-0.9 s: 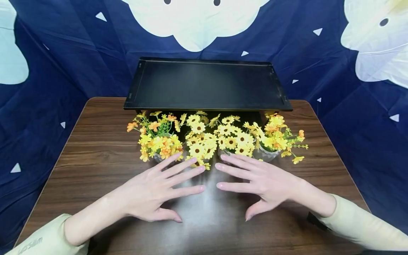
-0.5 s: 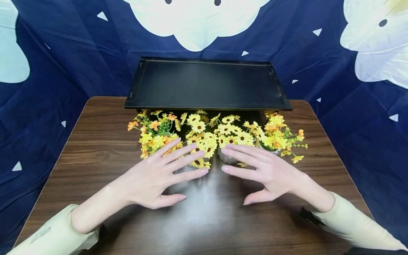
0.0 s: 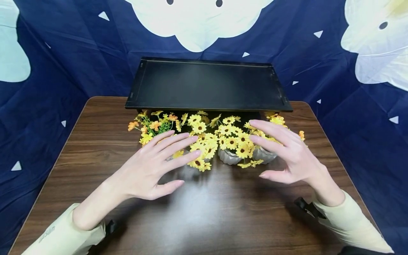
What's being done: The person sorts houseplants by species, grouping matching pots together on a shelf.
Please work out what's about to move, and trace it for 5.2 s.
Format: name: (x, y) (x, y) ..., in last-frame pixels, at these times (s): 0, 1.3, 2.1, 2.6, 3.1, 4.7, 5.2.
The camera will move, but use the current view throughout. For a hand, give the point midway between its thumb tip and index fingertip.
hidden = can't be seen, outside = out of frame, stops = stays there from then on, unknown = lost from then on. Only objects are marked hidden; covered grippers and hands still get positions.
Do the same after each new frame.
left hand: (187, 167) (142, 112) (123, 99) (118, 94) (120, 95) (124, 101) (124, 100)
right hand: (249, 158) (294, 115) (306, 112) (301, 118) (294, 126) unknown

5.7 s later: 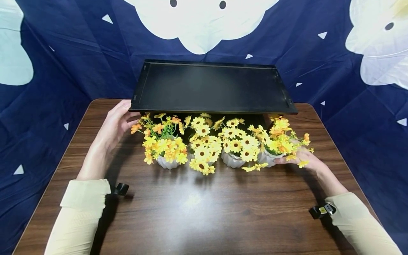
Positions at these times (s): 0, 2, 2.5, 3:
white pot of yellow and orange flowers: (274, 149) (299, 126) (287, 107) (274, 86)
right hand: (274, 152) (300, 138) unknown

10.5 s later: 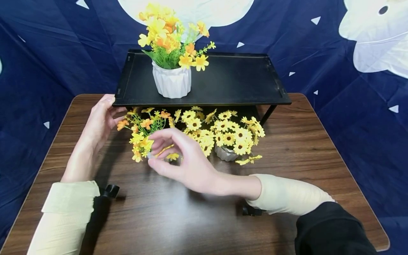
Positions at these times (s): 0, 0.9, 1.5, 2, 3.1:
right hand: (144, 151) (150, 187) (165, 169) (165, 159) (147, 159)

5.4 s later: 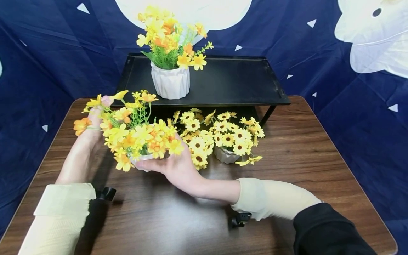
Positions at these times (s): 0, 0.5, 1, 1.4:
white pot of yellow and orange flowers: hidden (141, 133) (156, 116) (172, 104)

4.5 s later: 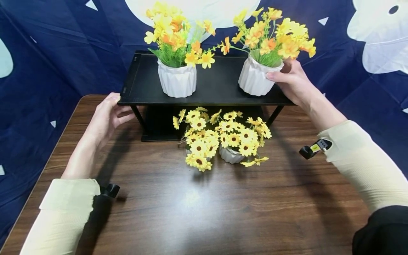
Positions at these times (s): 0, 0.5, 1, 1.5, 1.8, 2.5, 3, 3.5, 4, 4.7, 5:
right hand: (260, 62) (256, 65) (254, 67) (256, 67) (265, 66) (293, 71) (286, 83) (244, 111) (200, 176) (187, 200) (191, 200)

